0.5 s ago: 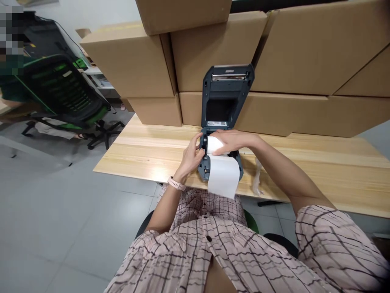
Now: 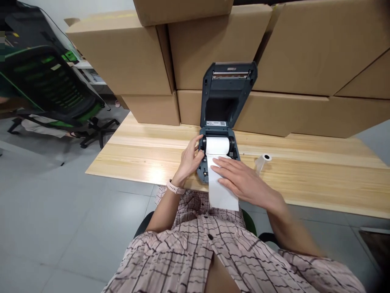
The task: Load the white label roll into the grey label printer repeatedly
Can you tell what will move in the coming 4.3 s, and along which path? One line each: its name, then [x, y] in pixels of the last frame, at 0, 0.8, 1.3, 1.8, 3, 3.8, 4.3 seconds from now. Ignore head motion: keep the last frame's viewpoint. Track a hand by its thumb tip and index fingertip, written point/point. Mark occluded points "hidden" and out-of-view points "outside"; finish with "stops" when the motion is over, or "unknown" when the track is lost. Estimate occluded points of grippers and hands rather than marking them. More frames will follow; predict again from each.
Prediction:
grey label printer: [218, 133] [219, 134] [220, 135] [222, 140] [221, 152] stops
left hand: [202, 152]/[204, 135] [202, 150]/[202, 138] [216, 172]/[196, 152] [214, 176]/[192, 153] [214, 192]/[209, 193] [199, 173]/[195, 162] [206, 180]/[197, 158]
right hand: [218, 178]/[209, 167] [215, 185]/[209, 173] [240, 153]/[231, 144] [275, 97]/[239, 98] [235, 169]/[245, 147] [225, 165]/[219, 162] [249, 180]/[246, 157]

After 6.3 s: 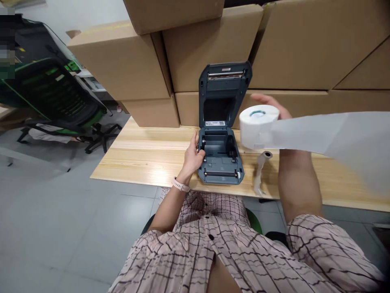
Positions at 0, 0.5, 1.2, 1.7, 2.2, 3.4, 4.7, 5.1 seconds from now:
grey label printer: hidden [219, 137] [220, 136] [218, 137] [218, 135] [219, 135] [223, 136] [221, 151]
large white label roll: [258, 127] [246, 136] stops
small white paper roll: [266, 158] [265, 159] [264, 159] [239, 172] [217, 156] [219, 154] [220, 155] hidden
right hand: [254, 120]/[250, 98] [241, 139]/[242, 120] [256, 163]/[253, 159] [251, 176]/[235, 166] [219, 161]/[210, 154] [220, 182]/[208, 171] [278, 86]/[241, 83] [235, 169]/[233, 158]

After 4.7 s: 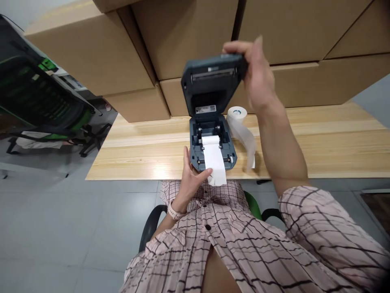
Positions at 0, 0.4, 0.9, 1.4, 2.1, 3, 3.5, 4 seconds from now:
grey label printer: [211, 122] [212, 138] [212, 138] [212, 139] [211, 138] [210, 124] stops
left hand: [212, 168]/[183, 145] [200, 154]/[179, 136] [204, 152]/[191, 136] [212, 174]/[215, 190] [185, 168]/[192, 172] [200, 139]/[191, 126] [200, 140]/[193, 126] [196, 141]/[195, 121]
right hand: [259, 58]/[222, 61] [226, 154]/[223, 144] [226, 155]/[235, 130] [227, 154]/[232, 131] [211, 156]/[208, 150] [260, 52]/[249, 31] [210, 91]/[203, 83] [204, 143]/[194, 139]

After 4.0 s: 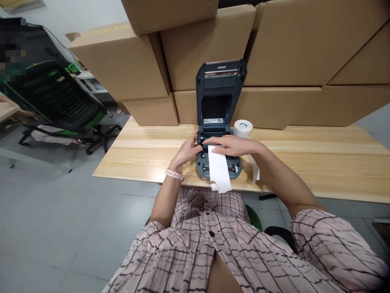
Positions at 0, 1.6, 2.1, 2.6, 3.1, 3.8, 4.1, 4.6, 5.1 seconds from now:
large white label roll: [243, 130] hidden [214, 139] [213, 144] [214, 141] [216, 141] [216, 141] [217, 141] [218, 145]
small white paper roll: [216, 151] [267, 153] stops
left hand: [203, 148]/[204, 129] [201, 148]/[198, 127] [201, 147]/[198, 128] [201, 148]/[199, 128] [201, 145]/[200, 131] [202, 144]/[200, 132] [202, 144]/[200, 132] [202, 146]/[198, 135] [212, 169]/[195, 152]

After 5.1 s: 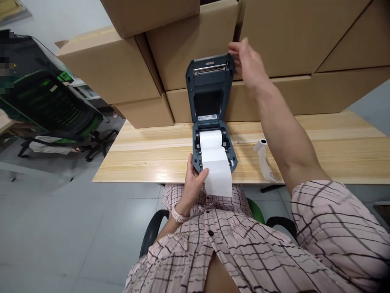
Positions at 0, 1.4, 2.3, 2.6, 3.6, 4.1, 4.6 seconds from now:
grey label printer: [211, 127] [214, 141] [214, 146] [213, 146] [213, 142] [212, 125] [210, 127]
left hand: [209, 165]/[192, 150] [222, 132]/[217, 117] [223, 200]/[214, 208] [205, 185]/[203, 195] [194, 166]/[191, 148] [198, 134]/[191, 121] [201, 143]/[197, 129]
right hand: [244, 32]/[225, 46] [228, 157]/[234, 137] [224, 156]/[221, 142] [217, 154]/[212, 153] [246, 160]/[237, 144] [233, 83]/[234, 62] [218, 77]/[225, 56]

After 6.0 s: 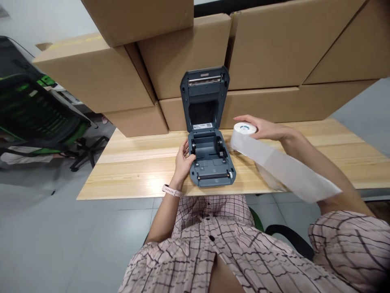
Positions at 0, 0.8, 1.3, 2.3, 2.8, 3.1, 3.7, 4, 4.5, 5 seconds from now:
grey label printer: [208, 139] [208, 139] [207, 138] [207, 138] [207, 138] [206, 139] [207, 138] [206, 136] [208, 137] [213, 150]
small white paper roll: hidden [256, 155] [223, 167] [208, 157] [208, 157] [208, 157] [208, 156] [209, 155] [210, 157] [212, 175]
left hand: [196, 155]/[189, 139] [196, 156]/[191, 139] [196, 156]/[191, 139] [197, 155]/[191, 139] [199, 153]/[192, 138] [200, 153]/[192, 138] [200, 152]/[191, 138] [200, 152]/[192, 138] [180, 63]/[175, 51] [197, 156]/[206, 145]
right hand: [243, 141]/[232, 121] [252, 161]/[244, 154] [231, 173]/[215, 157] [210, 169]/[204, 167] [210, 173]/[203, 169] [205, 174]/[202, 168] [204, 178]/[200, 170] [205, 179]/[201, 172] [210, 192]/[203, 181] [214, 206]/[208, 197]

